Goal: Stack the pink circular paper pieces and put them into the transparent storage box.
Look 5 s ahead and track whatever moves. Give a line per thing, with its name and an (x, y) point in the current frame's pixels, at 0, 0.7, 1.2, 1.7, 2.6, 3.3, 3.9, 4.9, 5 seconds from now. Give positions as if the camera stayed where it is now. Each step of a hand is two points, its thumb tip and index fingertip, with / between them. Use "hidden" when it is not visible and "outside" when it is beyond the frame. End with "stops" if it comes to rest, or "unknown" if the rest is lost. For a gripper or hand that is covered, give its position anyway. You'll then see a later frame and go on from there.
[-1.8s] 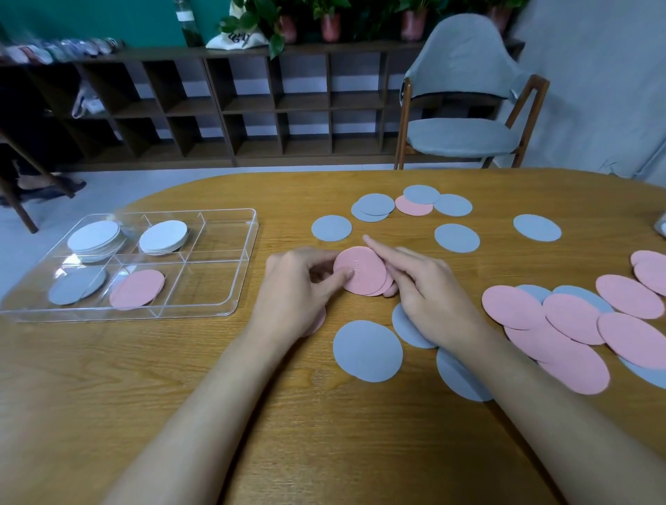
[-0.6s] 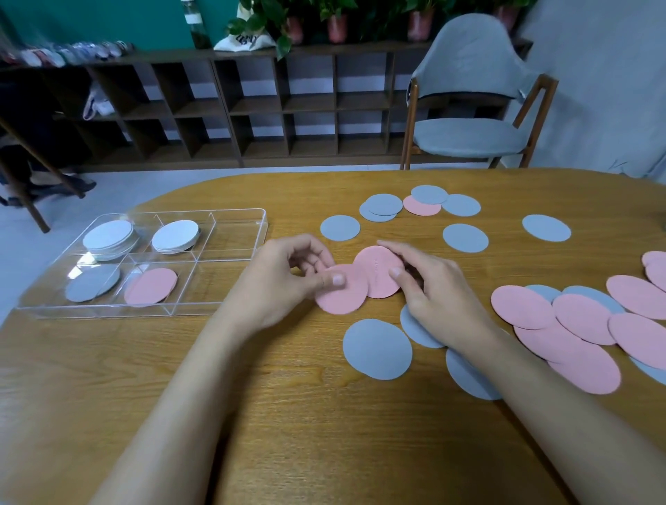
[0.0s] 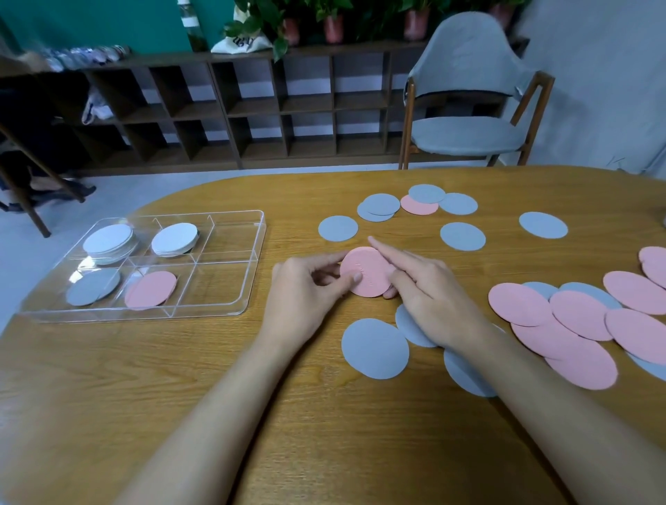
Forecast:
stack of pink paper circles: (367, 272) (384, 276) (487, 248) (486, 245) (490, 247) (459, 260) (471, 262) (501, 246) (499, 246)
pink paper circle: (419, 205) (419, 205) (419, 205) (429, 209) (455, 254) hidden hidden hidden hidden
pink paper circle: (519, 304) (519, 304) (519, 304) (519, 304) (519, 304) (519, 304) (519, 304) (521, 293) (517, 278)
left hand: (359, 274)/(354, 252) (368, 278)/(368, 257) (407, 241)/(408, 227) (434, 211)/(418, 218) (430, 243)/(441, 256) (448, 264)/(447, 243) (452, 257)/(450, 248) (513, 301)/(505, 295) (497, 279)/(497, 277)
right hand: (395, 266)/(371, 235) (398, 272)/(384, 257) (504, 248)/(489, 225) (505, 245)/(492, 220) (503, 248)/(487, 223) (490, 253)/(462, 226) (485, 257)/(470, 229) (519, 244)/(503, 225) (517, 244)/(500, 224)

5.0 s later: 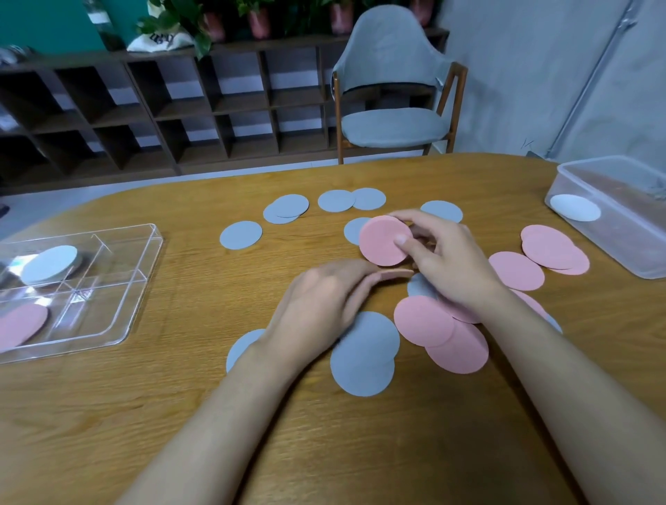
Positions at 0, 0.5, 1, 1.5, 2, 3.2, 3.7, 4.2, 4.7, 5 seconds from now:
stack of pink paper circles: (385, 241) (375, 258) (360, 259) (373, 260) (471, 250) (426, 272) (451, 256) (457, 252) (441, 260) (430, 271)
pink paper circle: (393, 273) (357, 263) hidden hidden hidden hidden hidden hidden hidden hidden
pink paper circle: (460, 310) (460, 310) (460, 310) (460, 310) (460, 310) (460, 310) (460, 310) (439, 309) (426, 277) hidden
left hand: (376, 275)/(381, 272) (341, 261)/(340, 258) (348, 257)/(342, 239) (363, 267)/(352, 239) (448, 347)/(432, 292) (412, 284)/(413, 247) (459, 332)/(442, 296) (454, 329)/(427, 309) (407, 272)/(406, 262) (416, 271)/(406, 257)
right hand: (401, 237)/(384, 218) (384, 247)/(362, 224) (385, 245)/(359, 225) (386, 260)/(375, 250) (486, 252)/(476, 234) (456, 258)/(424, 241) (466, 259)/(452, 234) (472, 256)/(458, 229) (458, 261)/(436, 237) (448, 263)/(427, 238)

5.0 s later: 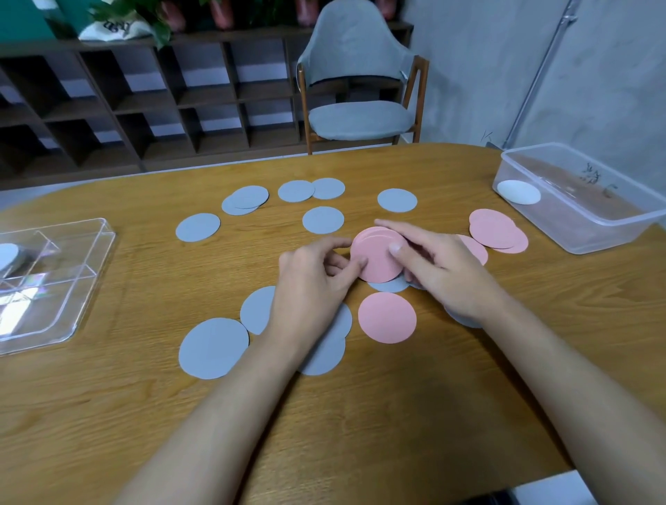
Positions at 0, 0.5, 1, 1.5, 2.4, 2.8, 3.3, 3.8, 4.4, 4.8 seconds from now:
stack of pink paper circles: (379, 254) (386, 249) (396, 244) (388, 253) (371, 266) (430, 248) (514, 251) (511, 265) (483, 277) (476, 277)
pink paper circle: (387, 317) (387, 317) (386, 318) (366, 271) hidden hidden hidden hidden hidden hidden
pink paper circle: (459, 294) (459, 294) (459, 294) (459, 294) (459, 294) (459, 294) (492, 300) (506, 284) hidden hidden
left hand: (365, 254)/(357, 242) (371, 265)/(359, 245) (397, 334)/(388, 291) (364, 270)/(359, 254) (369, 272)/(360, 260) (387, 288)/(379, 265) (488, 319)/(466, 275) (456, 261)/(455, 266) (463, 279)/(453, 247) (468, 278)/(461, 258)
right hand: (395, 246)/(376, 223) (400, 248)/(388, 230) (409, 243)/(399, 224) (402, 250)/(384, 220) (384, 265)/(373, 235) (444, 248)/(434, 235) (528, 256)/(523, 236) (522, 267)/(516, 250) (510, 275)/(488, 242) (490, 282)/(488, 234)

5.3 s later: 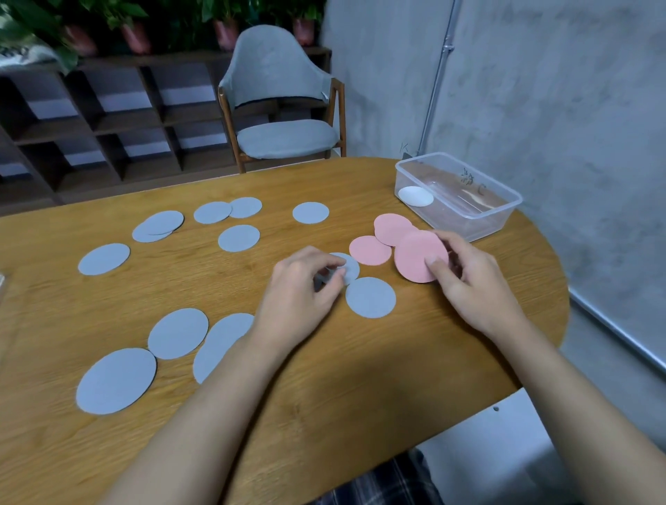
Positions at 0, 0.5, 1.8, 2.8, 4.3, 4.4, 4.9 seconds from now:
stack of pink paper circles: (420, 256) (447, 251) (423, 254) (393, 264) (409, 253) (409, 254) (388, 263)
pink paper circle: (393, 229) (396, 229) (361, 271) hidden hidden hidden hidden
pink paper circle: hidden hidden (377, 274) hidden (360, 262) (372, 265) hidden
left hand: (338, 269)/(342, 265) (392, 249)/(388, 225) (376, 276)/(378, 274) (388, 266)/(374, 248) (346, 262)/(350, 258) (356, 264)/(361, 262) (384, 268)/(375, 235)
right hand: (431, 260)/(422, 237) (459, 256)/(456, 233) (430, 258)/(428, 235) (413, 259)/(404, 228) (421, 262)/(414, 230) (416, 265)/(410, 231) (413, 263)/(405, 227)

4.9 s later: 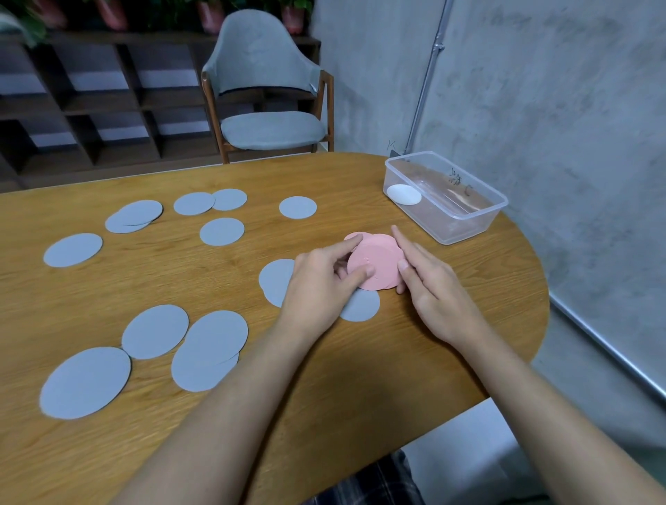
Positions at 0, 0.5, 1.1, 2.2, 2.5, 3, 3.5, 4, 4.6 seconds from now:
stack of pink paper circles: (377, 261) (379, 262) (390, 256) (393, 254) (382, 257) (382, 260) (406, 247) (410, 244) (397, 249)
pink paper circle: hidden (322, 253) (336, 266) (343, 252) hidden hidden hidden hidden hidden
pink paper circle: (355, 237) (355, 237) (355, 237) (355, 237) (355, 237) (355, 237) (355, 237) (383, 246) (390, 260)
left hand: (373, 267)/(364, 233) (358, 265)/(361, 250) (339, 270)/(338, 242) (329, 245)/(331, 238) (360, 259)/(357, 246) (370, 265)/(363, 248) (355, 256)/(352, 233) (372, 255)/(359, 257) (364, 257)/(369, 244)
right hand: (402, 262)/(394, 225) (389, 266)/(393, 226) (399, 263)/(394, 239) (402, 257)/(404, 223) (404, 258)/(398, 223) (389, 273)/(402, 223) (416, 250)/(416, 226) (420, 249)/(423, 226) (405, 255)/(405, 221)

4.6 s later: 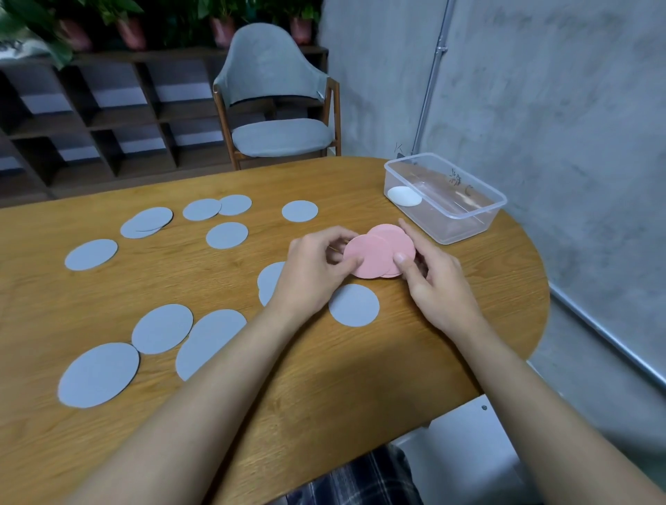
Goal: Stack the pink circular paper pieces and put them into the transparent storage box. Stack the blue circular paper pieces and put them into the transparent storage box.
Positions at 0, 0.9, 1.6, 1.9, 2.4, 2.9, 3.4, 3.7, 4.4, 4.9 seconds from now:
stack of pink paper circles: (392, 249) (371, 259) (374, 259) (331, 254) (24, 297) outside outside outside outside outside
left hand: (359, 258)/(364, 245) (364, 268)/(357, 229) (354, 261)/(359, 241) (312, 256)/(320, 235) outside/(11, 269) outside outside outside outside outside
right hand: (400, 254)/(400, 222) (381, 267)/(382, 235) (388, 266)/(386, 246) (348, 258)/(340, 237) (69, 287)/(57, 260) outside outside outside outside (8, 310)/(5, 292)

